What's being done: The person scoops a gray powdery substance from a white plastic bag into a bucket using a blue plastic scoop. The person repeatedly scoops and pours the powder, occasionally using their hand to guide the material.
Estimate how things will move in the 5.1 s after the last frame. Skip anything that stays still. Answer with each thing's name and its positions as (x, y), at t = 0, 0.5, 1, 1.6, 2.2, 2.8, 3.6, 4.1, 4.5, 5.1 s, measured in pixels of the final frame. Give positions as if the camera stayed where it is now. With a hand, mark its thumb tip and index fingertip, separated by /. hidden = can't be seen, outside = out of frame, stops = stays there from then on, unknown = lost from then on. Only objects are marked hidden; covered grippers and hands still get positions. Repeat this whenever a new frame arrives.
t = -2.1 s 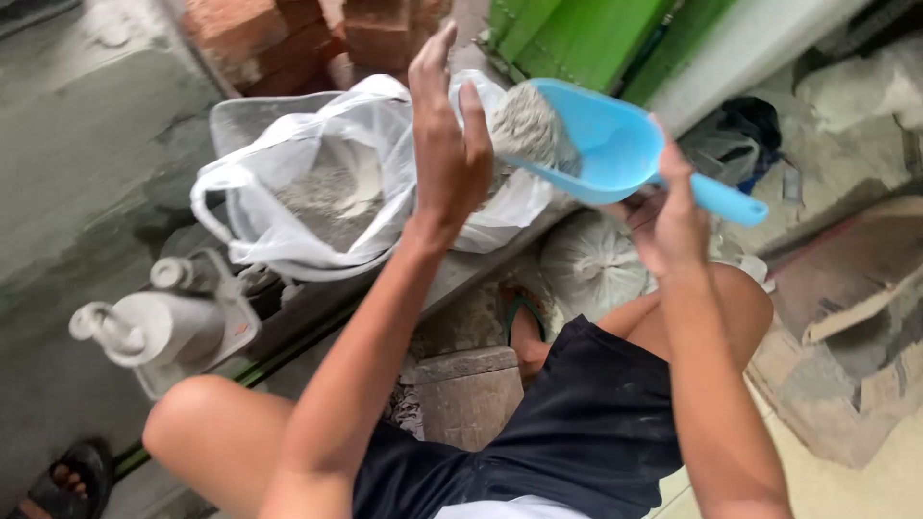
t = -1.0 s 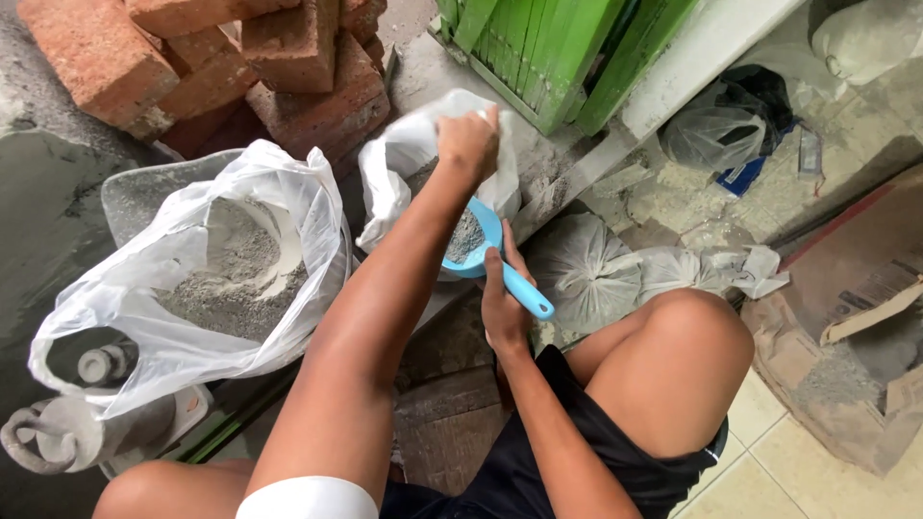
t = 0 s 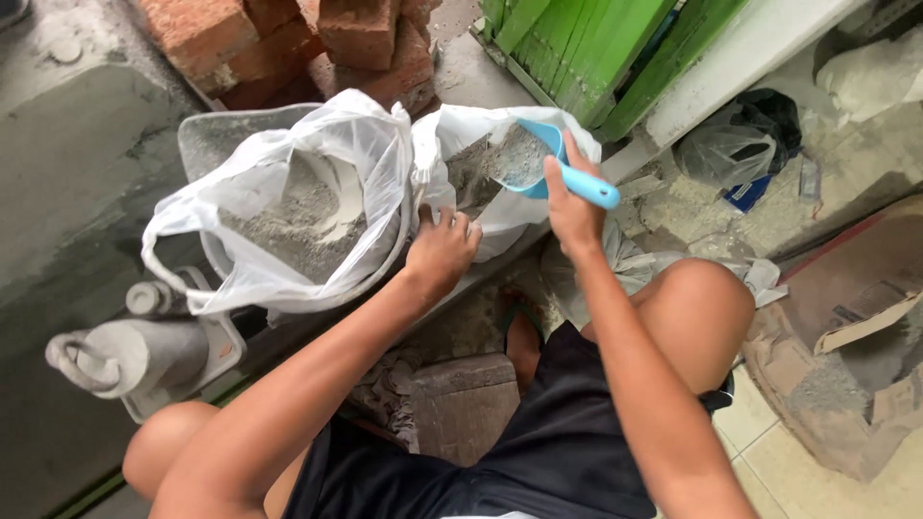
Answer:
blue plastic scoop: (539, 161) (496, 184) (562, 144) (347, 185) (313, 224) (329, 207) (421, 149) (597, 131) (585, 193) (503, 167)
large white plastic bag of gray powder: (291, 209) (291, 209) (291, 209) (293, 226) (270, 216) (264, 225) (293, 219) stops
smaller white plastic bag: (493, 176) (491, 180) (476, 212) (476, 212) (476, 212) (476, 212) (476, 212) (476, 212) (476, 212) (471, 179)
left hand: (462, 248)/(471, 229) (450, 234)/(448, 238) (467, 271)/(469, 260) (247, 221)/(211, 244) (189, 221)/(225, 259) (174, 230)/(209, 270) (171, 250)/(143, 177) (432, 183)/(399, 124) (515, 289)/(492, 238) (522, 273)/(515, 232)
right hand: (549, 159)/(567, 133) (490, 194)/(494, 153) (603, 140)/(619, 107) (377, 178)/(367, 111) (322, 233)/(311, 180) (347, 199)/(351, 161) (478, 137)/(470, 92) (682, 142)/(662, 95) (637, 180)/(628, 155) (520, 155)/(531, 137)

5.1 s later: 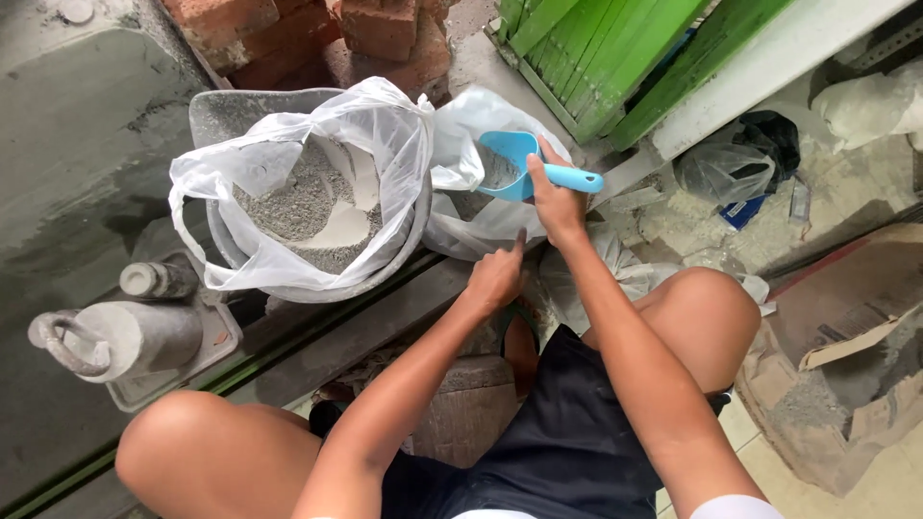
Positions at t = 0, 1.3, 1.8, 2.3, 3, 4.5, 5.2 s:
blue plastic scoop: (516, 166) (542, 149) (560, 142) (506, 119) (348, 225) (490, 127) (595, 179)
large white plastic bag of gray powder: (306, 192) (306, 192) (306, 192) (306, 192) (291, 207) (314, 208) (314, 208)
smaller white plastic bag: (483, 176) (489, 173) (495, 201) stops
left hand: (525, 274)/(521, 232) (570, 239)/(569, 251) (568, 277)/(569, 244) (249, 208)/(151, 168) (247, 267)/(274, 298) (279, 232)/(245, 163) (488, 224)/(474, 178)
right hand: (535, 155)/(546, 138) (527, 158)/(537, 120) (559, 139)/(576, 105) (598, 137)/(592, 47) (352, 225)/(343, 173) (576, 126)/(555, 79) (654, 169)/(647, 146)

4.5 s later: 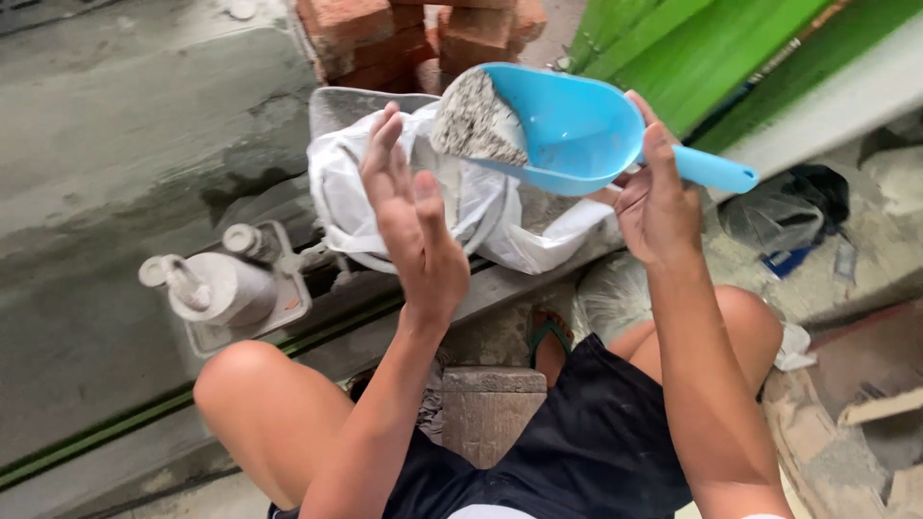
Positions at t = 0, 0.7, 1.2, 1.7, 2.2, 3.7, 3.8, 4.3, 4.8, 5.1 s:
blue plastic scoop: (574, 133) (654, 197) (575, 187) (552, 213) (665, 142) (440, 166) (444, 164) (483, 153) (567, 128) (679, 136)
large white plastic bag of gray powder: (425, 180) (425, 180) (425, 180) (425, 180) (425, 180) (390, 181) (389, 179) (388, 176) (398, 176) (398, 176)
smaller white plastic bag: (555, 228) (555, 228) (570, 168) (559, 179) stops
left hand: (423, 176)/(400, 122) (557, 221)/(546, 180) (536, 236)/(508, 219) (556, 257)/(528, 237) (547, 281)/(544, 235) (301, 139)/(308, 130) (302, 137)/(308, 130) (307, 130)/(313, 125) (397, 127)/(380, 78) (539, 170)/(529, 121)
right hand: (657, 133)/(635, 98) (713, 191)/(706, 172) (570, 189)/(586, 163) (544, 235)/(536, 210) (720, 135)/(740, 108) (455, 167)/(459, 135) (463, 164)/(467, 132) (531, 137)/(514, 114) (654, 114)/(617, 93) (774, 138)/(744, 114)

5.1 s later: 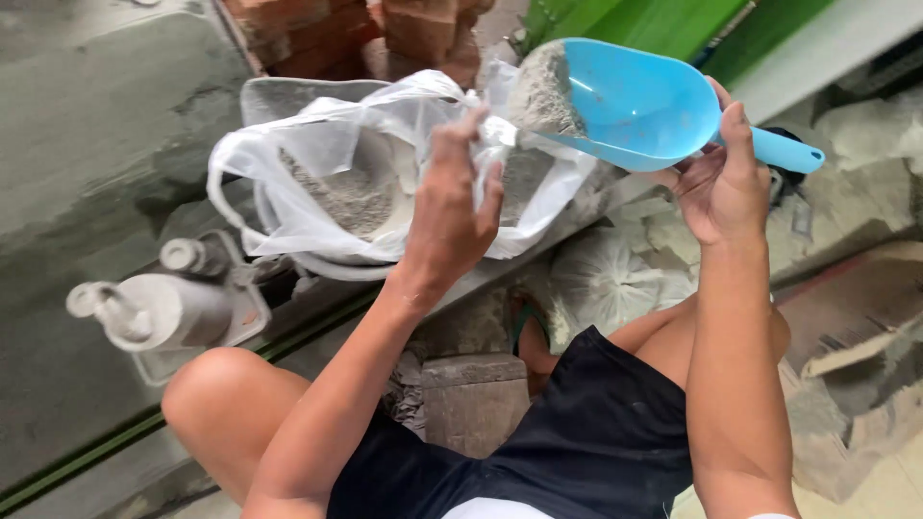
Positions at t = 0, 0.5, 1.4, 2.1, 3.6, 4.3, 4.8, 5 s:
blue plastic scoop: (642, 112) (581, 163) (532, 176) (543, 165) (365, 189) (381, 163) (421, 147) (437, 137)
smaller white plastic bag: (537, 180) (537, 180) (546, 132) (575, 133) (415, 189) stops
left hand: (499, 161)/(484, 108) (530, 204)/(488, 138) (508, 175)/(513, 172) (539, 212)/(487, 154) (291, 173)/(181, 112) (293, 178)/(300, 175) (257, 159)/(237, 147) (263, 159)/(227, 112)
right hand: (738, 111)/(706, 85) (606, 154)/(611, 128) (521, 197)/(511, 169) (530, 183)/(529, 152) (377, 216)/(358, 180) (397, 166)/(403, 129) (476, 132)/(465, 104) (503, 122)/(484, 99)

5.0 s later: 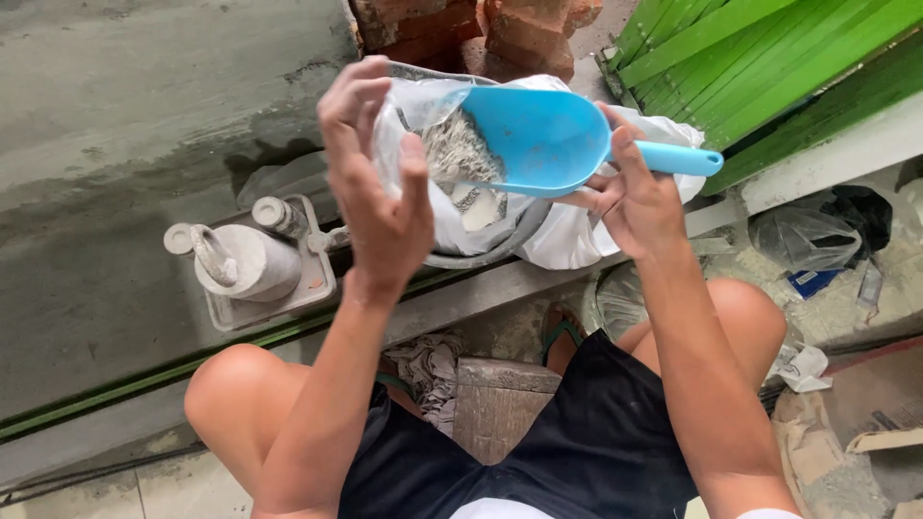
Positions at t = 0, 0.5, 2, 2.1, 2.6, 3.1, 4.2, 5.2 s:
blue plastic scoop: (545, 141) (679, 125) (620, 184) (628, 177) (681, 154) (646, 126) (473, 180) (563, 150)
smaller white plastic bag: (598, 202) (598, 202) (667, 163) (666, 164) (621, 197) stops
left hand: (413, 135)/(392, 86) (560, 148)/(525, 77) (612, 203)/(602, 159) (615, 205)/(603, 161) (636, 225)/(624, 151) (456, 126)/(430, 52) (411, 161)/(403, 189) (391, 101)/(367, 73)
right hand: (622, 136)/(596, 111) (804, 142)/(758, 95) (603, 205)/(607, 176) (613, 195)/(616, 167) (687, 149)/(707, 106) (696, 169)/(723, 106) (475, 178)/(485, 143) (640, 149)/(621, 124)

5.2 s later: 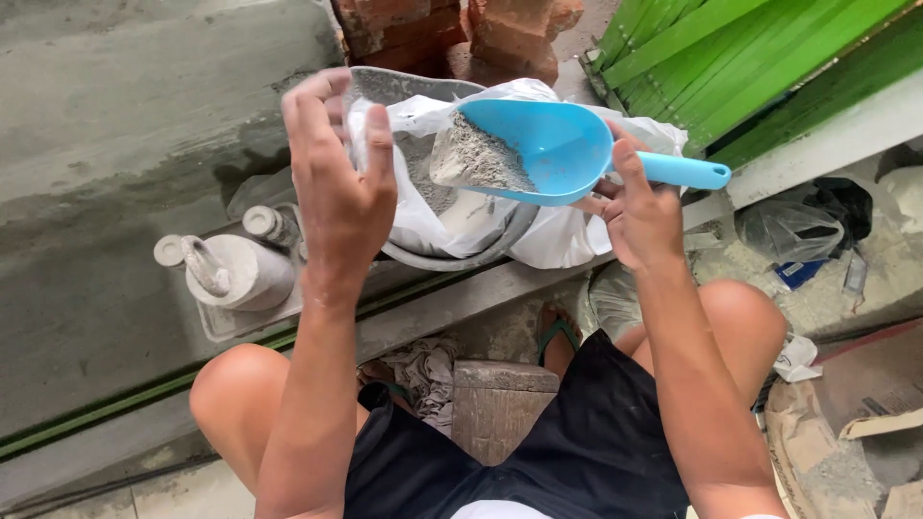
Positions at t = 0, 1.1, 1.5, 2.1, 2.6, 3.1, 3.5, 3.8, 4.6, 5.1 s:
blue plastic scoop: (548, 151) (718, 189) (608, 188) (604, 175) (705, 93) (493, 171) (441, 171) (457, 180) (500, 153) (562, 148)
large white plastic bag of gray powder: (447, 180) (447, 180) (447, 180) (447, 180) (447, 180) (420, 176) (436, 173) (424, 172) (428, 173) (451, 179)
smaller white plastic bag: (591, 209) (591, 209) (652, 170) (671, 169) (616, 185) stops
left hand: (376, 108)/(351, 81) (615, 228)/(598, 178) (602, 201)/(579, 169) (610, 202)/(591, 148) (503, 150)/(486, 123) (369, 158)/(308, 94) (346, 138)/(365, 122) (371, 165)/(346, 156) (374, 126)/(378, 154) (392, 100)/(372, 76)
right hand: (622, 148)/(603, 125) (767, 198)/(771, 181) (593, 206)/(597, 172) (592, 198)/(586, 173) (769, 140)/(804, 88) (502, 213)/(493, 173) (445, 208)/(426, 184) (457, 200)/(450, 161) (544, 141)/(538, 119) (641, 145)/(610, 117)

